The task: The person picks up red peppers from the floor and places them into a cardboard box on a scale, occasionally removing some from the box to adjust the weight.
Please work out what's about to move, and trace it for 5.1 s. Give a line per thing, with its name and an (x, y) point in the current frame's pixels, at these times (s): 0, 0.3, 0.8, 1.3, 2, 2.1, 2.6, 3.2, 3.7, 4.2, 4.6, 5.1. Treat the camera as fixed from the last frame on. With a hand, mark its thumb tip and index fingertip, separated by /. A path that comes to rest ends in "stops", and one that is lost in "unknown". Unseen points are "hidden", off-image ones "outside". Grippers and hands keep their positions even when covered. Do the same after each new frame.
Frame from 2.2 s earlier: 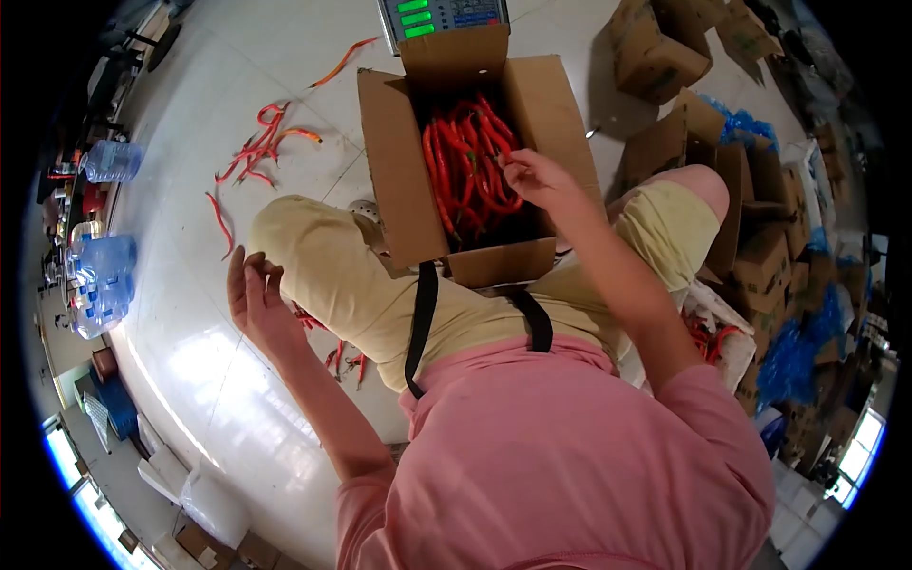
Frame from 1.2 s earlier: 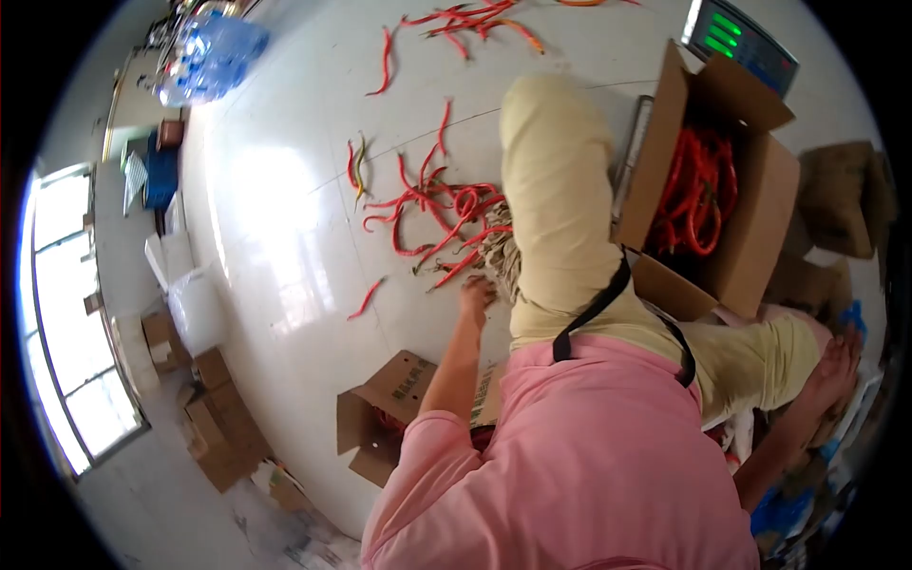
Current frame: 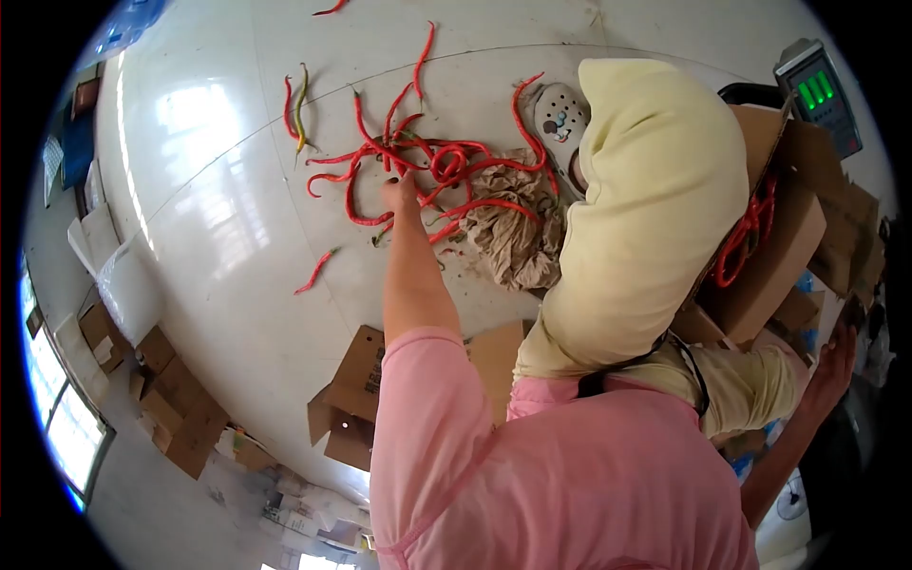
bunch of long red peppers: (385, 145) (389, 140) (371, 128) (399, 131) (463, 120) (467, 120) (453, 134) (464, 146) (405, 190) (842, 447) (834, 454) (819, 450)
wavy red pepper: hidden hidden hidden hidden hidden hidden hidden hidden (331, 120) (406, 32) stops
long red pepper: hidden hidden hidden hidden hidden hidden hidden hidden hidden (844, 356) (829, 327) (847, 393)
long red pepper: hidden hidden hidden hidden hidden hidden hidden hidden hidden (860, 330) (854, 347) (841, 364)
left hand: (408, 169)/(399, 179) (412, 162)/(402, 175) (379, 150)/(363, 152) (407, 158)/(386, 158) (488, 132)/(478, 142) (489, 135)/(469, 142) (470, 149)/(473, 155) (475, 148)/(478, 151) (365, 171)/(369, 144) (785, 385)/(793, 381) (797, 409)/(808, 377) (789, 404)/(808, 382)
right hand: (845, 349)/(849, 327) (844, 333)/(852, 314) (844, 323)/(851, 303) (840, 317)/(847, 296) (834, 311)/(840, 291) (833, 312)/(840, 294) (825, 310)/(834, 292) (820, 325)/(827, 306) (816, 339)/(824, 318) (811, 399)/(826, 364) (825, 348)/(836, 327) (854, 398)/(857, 377)

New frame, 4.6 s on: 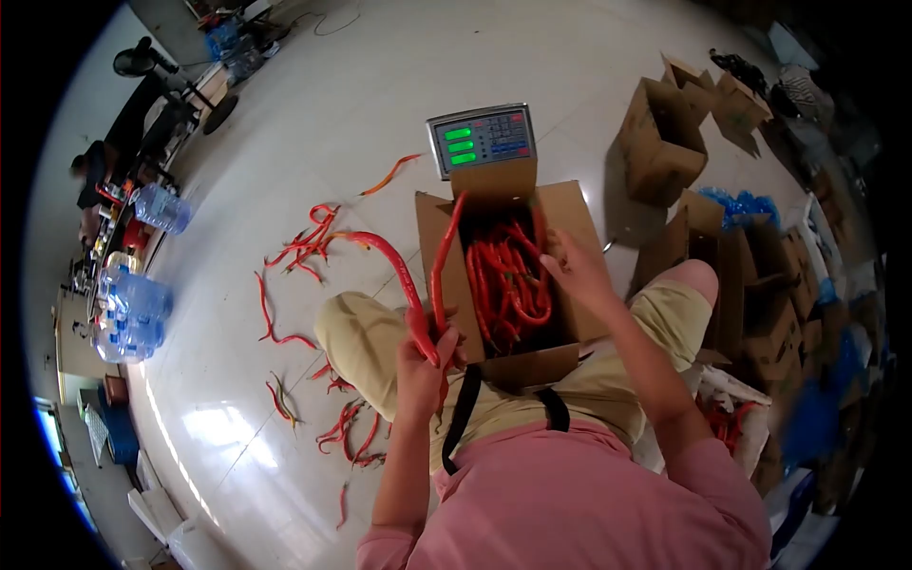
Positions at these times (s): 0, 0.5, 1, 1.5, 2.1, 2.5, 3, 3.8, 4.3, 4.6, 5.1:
bunch of long red peppers: (425, 311) (471, 316) (495, 325) (433, 260) hidden hidden hidden hidden hidden hidden hidden
long red pepper: (530, 248) (583, 233) hidden hidden hidden hidden hidden hidden hidden hidden hidden
long red pepper: (442, 256) (498, 259) (523, 279) (544, 240) hidden hidden hidden hidden hidden hidden hidden
short red pepper: hidden hidden hidden hidden (504, 253) (535, 255) (762, 250) hidden hidden hidden hidden
left hand: (453, 332)/(453, 311) (472, 335)/(475, 308) (491, 339)/(492, 312) (454, 257)/(445, 237) (377, 336)/(373, 319) (375, 336)/(374, 321) (360, 348)/(359, 330) (326, 373)/(323, 357) (387, 446)/(386, 441) (399, 447)/(398, 443) (410, 443)/(409, 441)
right hand: (547, 257)/(550, 233) (588, 222)/(572, 214) (546, 261)/(525, 256) (552, 241)/(539, 234) (515, 264)/(517, 258) (542, 244)/(534, 251) (779, 271)/(779, 267) (662, 233)/(657, 217) (612, 248)/(603, 238) (594, 252)/(589, 241) (566, 258)/(564, 248)

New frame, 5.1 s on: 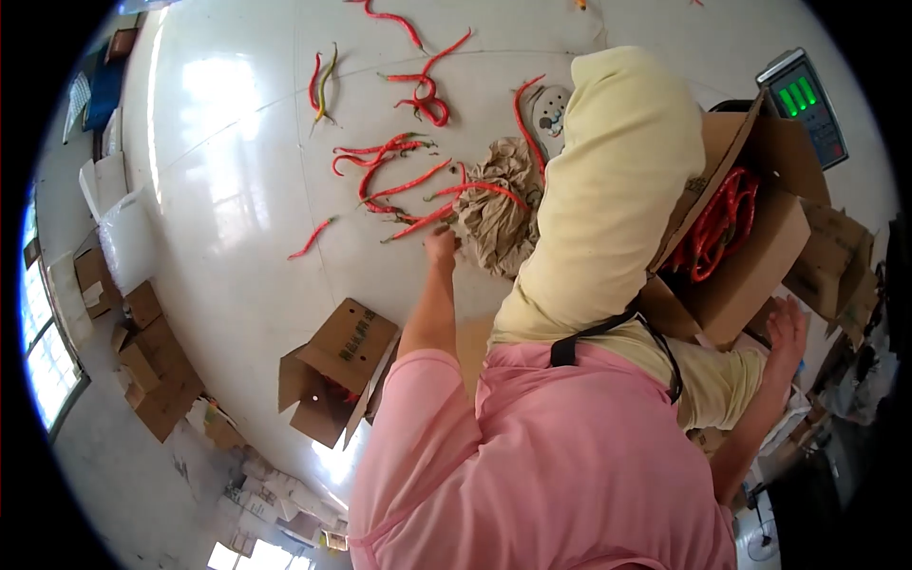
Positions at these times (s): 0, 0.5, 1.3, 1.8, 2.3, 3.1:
small bunch of red peppers: (428, 219) (439, 212) (404, 189) (521, 112) (527, 116) (808, 304)
left hand: (452, 230)/(449, 225) (431, 208)/(438, 207) (408, 185)/(406, 190) (527, 121)/(515, 127) (537, 128)/(533, 128) (781, 357)/(798, 355)
right hand: (789, 313)/(790, 297) (791, 300)/(792, 285) (785, 291)/(786, 278) (779, 292)/(780, 280) (773, 288)/(770, 278) (782, 363)/(805, 330)

